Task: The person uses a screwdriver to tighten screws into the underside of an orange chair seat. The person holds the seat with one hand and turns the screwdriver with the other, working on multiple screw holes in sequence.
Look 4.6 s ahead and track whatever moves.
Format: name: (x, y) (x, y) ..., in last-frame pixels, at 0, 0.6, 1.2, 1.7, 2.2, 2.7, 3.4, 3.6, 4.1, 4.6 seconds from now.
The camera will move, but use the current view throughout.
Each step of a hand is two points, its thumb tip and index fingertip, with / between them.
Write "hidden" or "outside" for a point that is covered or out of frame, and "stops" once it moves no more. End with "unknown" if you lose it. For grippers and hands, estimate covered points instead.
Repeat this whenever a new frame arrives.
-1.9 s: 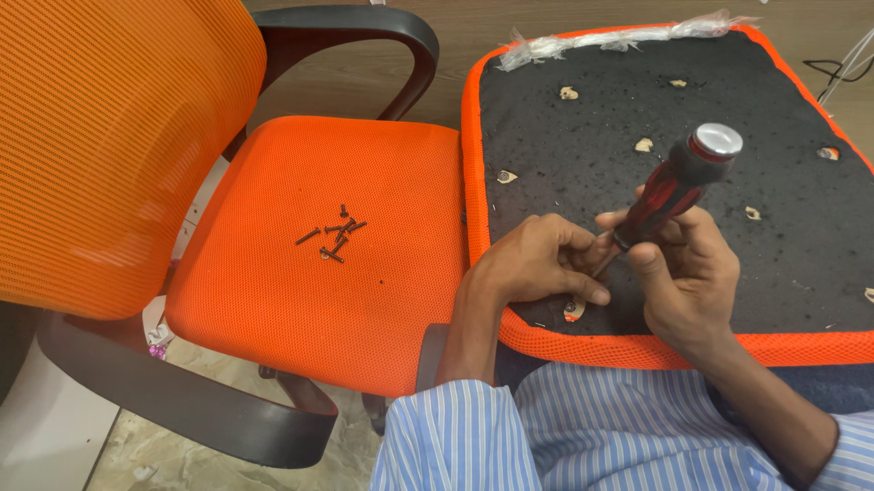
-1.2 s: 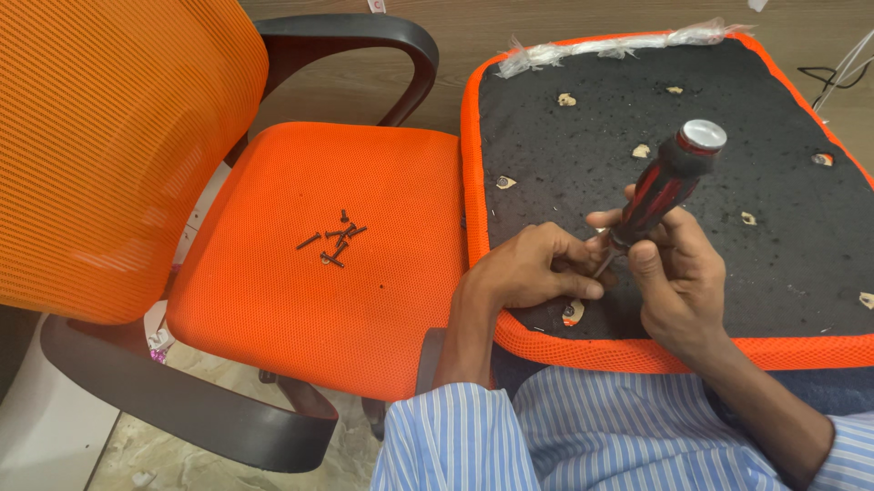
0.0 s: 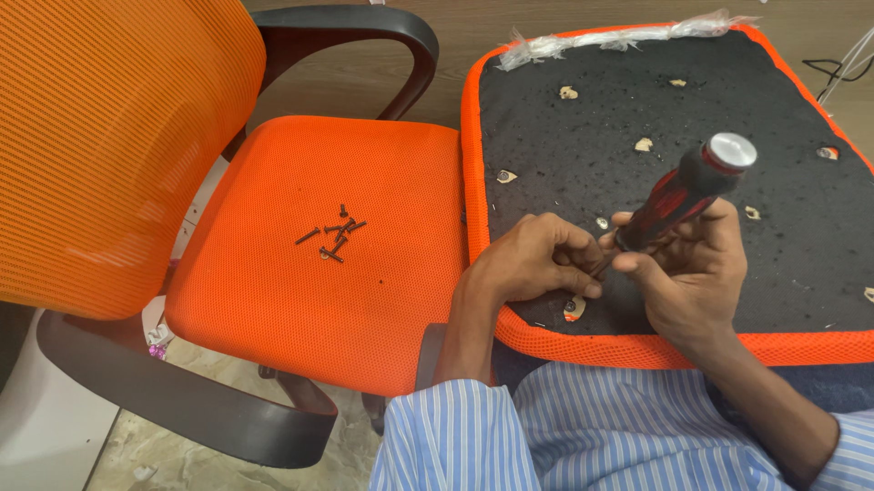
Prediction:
red and black screwdriver: (669, 205) (655, 198) (662, 203) (661, 190) (653, 185) (642, 196) (646, 200) (636, 214) (654, 212) (679, 209)
right hand: (622, 255)/(664, 202) (615, 256)/(624, 203) (612, 254)/(630, 205) (615, 250)/(627, 194) (623, 257)/(630, 195) (631, 252)/(620, 204) (611, 265)/(627, 209) (616, 256)/(629, 213) (613, 262)/(632, 212) (611, 259)/(630, 197)

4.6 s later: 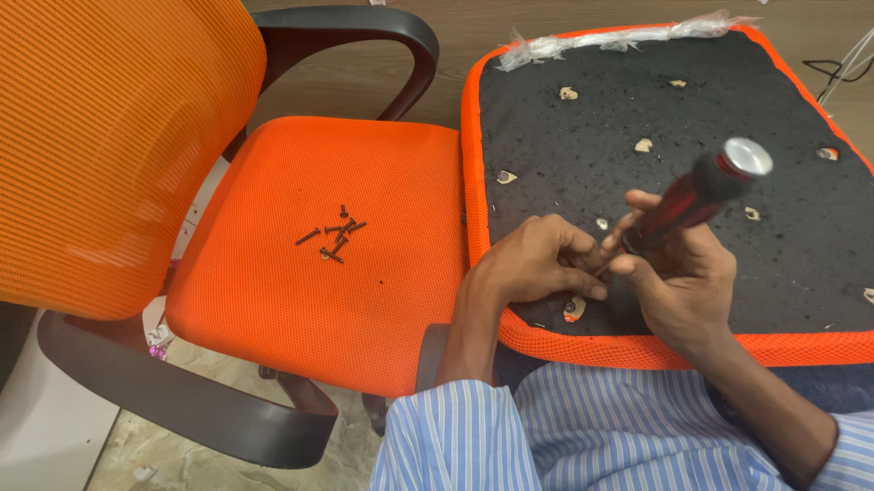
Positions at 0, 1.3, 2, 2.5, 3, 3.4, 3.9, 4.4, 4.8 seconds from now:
red and black screwdriver: (679, 209) (638, 203) (678, 189) (664, 186) (665, 193) (652, 198) (664, 198) (659, 187) (683, 202)
left hand: (599, 296)/(586, 284) (598, 292)/(601, 286) (605, 294)/(596, 282) (602, 291)/(607, 279) (605, 292)/(610, 278) (599, 299)/(592, 282) (604, 299)/(599, 281) (598, 293)/(600, 282) (600, 303)/(590, 284)
right hand: (611, 259)/(630, 197) (627, 252)/(612, 212) (635, 248)/(641, 183) (646, 243)/(642, 188) (638, 243)/(635, 201) (623, 247)/(642, 200) (614, 253)/(629, 204) (621, 254)/(627, 199) (622, 256)/(621, 201)

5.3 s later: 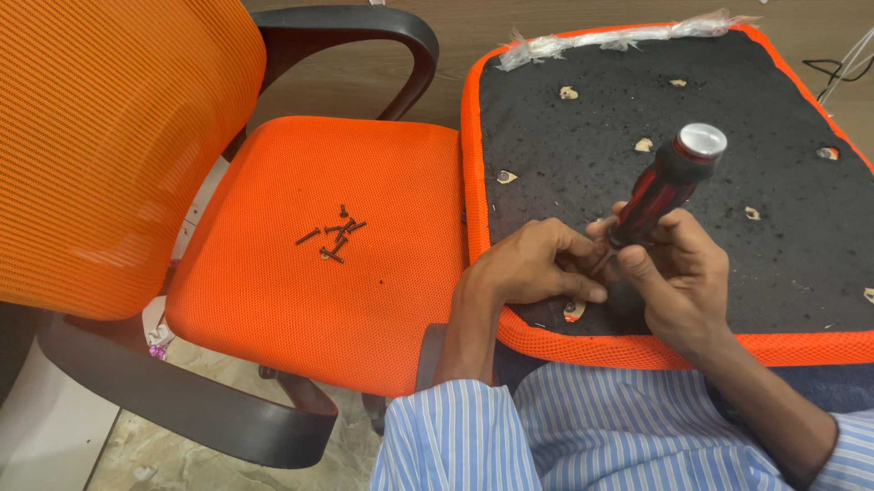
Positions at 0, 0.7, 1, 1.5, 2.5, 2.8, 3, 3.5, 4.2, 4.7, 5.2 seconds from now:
red and black screwdriver: (654, 199) (646, 195) (655, 201) (668, 194) (670, 189) (659, 189) (662, 192) (656, 189) (663, 189) (658, 190) (662, 209)
left hand: (600, 297)/(597, 288) (602, 290)/(608, 279) (601, 300)/(601, 282) (597, 296)/(596, 283) (603, 291)/(596, 281) (607, 288)/(610, 275) (599, 294)/(587, 285) (601, 288)/(607, 278) (604, 290)/(597, 280) (602, 289)/(606, 278) (600, 302)/(573, 287)
right hand: (624, 252)/(621, 215) (633, 242)/(625, 205) (622, 250)/(642, 206) (624, 246)/(645, 197) (620, 250)/(631, 191) (638, 240)/(633, 191) (626, 254)/(627, 193) (642, 240)/(624, 199) (641, 249)/(639, 200) (640, 246)/(632, 197) (613, 259)/(625, 207)

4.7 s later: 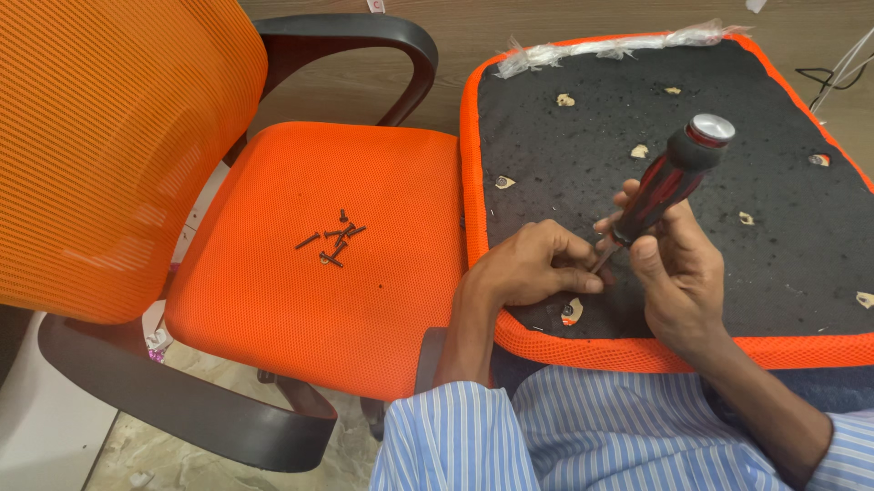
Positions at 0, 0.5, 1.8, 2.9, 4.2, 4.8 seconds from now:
red and black screwdriver: (658, 192) (663, 211) (667, 191) (651, 218) (642, 223) (645, 227)
left hand: (602, 290)/(606, 280) (600, 303)/(574, 288) (596, 294)/(606, 278) (581, 318)/(588, 292) (580, 321)/(575, 302) (583, 313)/(584, 306)
right hand: (641, 247)/(632, 199) (614, 260)/(626, 209) (633, 244)/(632, 195) (618, 265)/(627, 212) (617, 290)/(622, 224) (607, 282)/(614, 226)

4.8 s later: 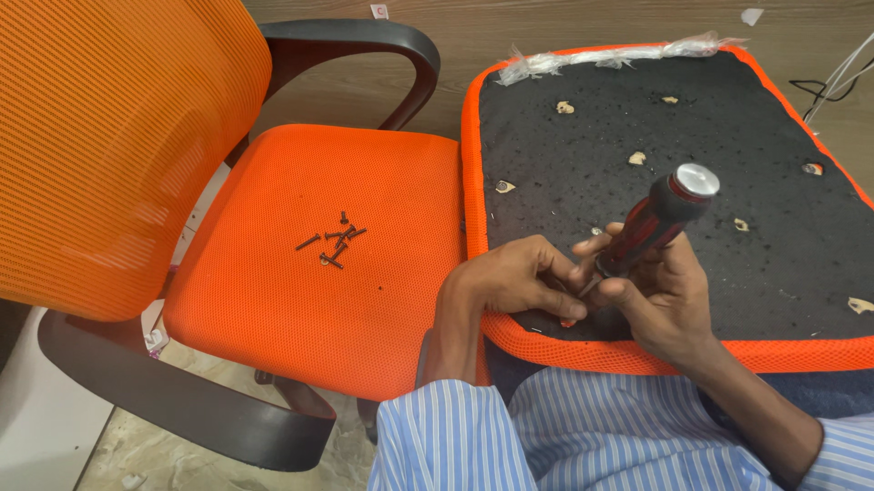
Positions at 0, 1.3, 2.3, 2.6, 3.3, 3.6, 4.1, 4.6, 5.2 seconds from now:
red and black screwdriver: (643, 232) (629, 223) (645, 224) (634, 224) (662, 234) (655, 229) (643, 219) (644, 218) (657, 221)
left hand: (581, 316)/(582, 309) (580, 321)/(585, 302) (588, 310)/(589, 305) (584, 320)/(575, 299) (592, 317)/(588, 300) (591, 306)/(599, 298) stops
right hand: (606, 285)/(612, 230) (610, 280)/(615, 237) (618, 281)/(611, 222) (615, 275)/(629, 228) (606, 288)/(604, 243) (615, 292)/(607, 225) (625, 270)/(607, 225) (622, 272)/(645, 235) (619, 273)/(646, 228)

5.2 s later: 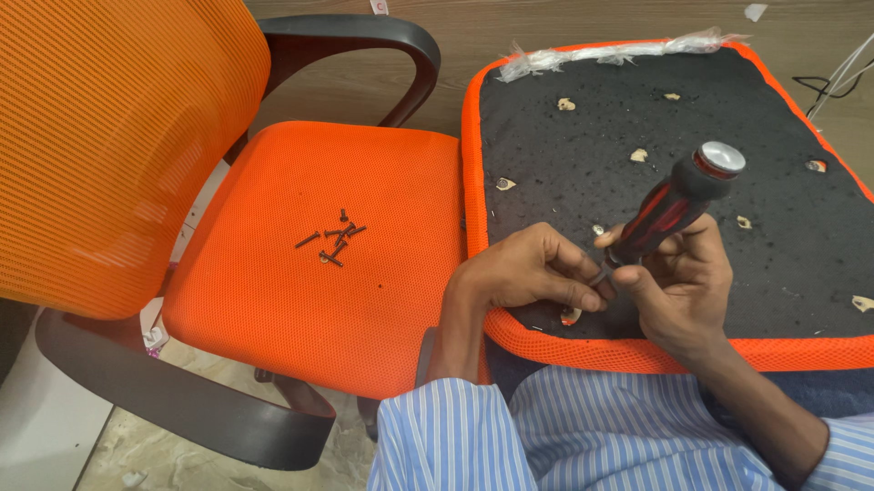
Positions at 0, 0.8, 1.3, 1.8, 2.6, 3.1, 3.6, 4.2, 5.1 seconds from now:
red and black screwdriver: (660, 217) (652, 219) (662, 220) (658, 214) (653, 217) (653, 210) (659, 211) (630, 217) (678, 223)
right hand: (621, 269)/(648, 224) (628, 273)/(620, 228) (618, 275)/(636, 225) (632, 270)/(615, 217) (620, 284)/(621, 225) (635, 268)/(613, 221) (638, 260)/(620, 222) (623, 308)/(621, 243) (609, 283)/(614, 233)

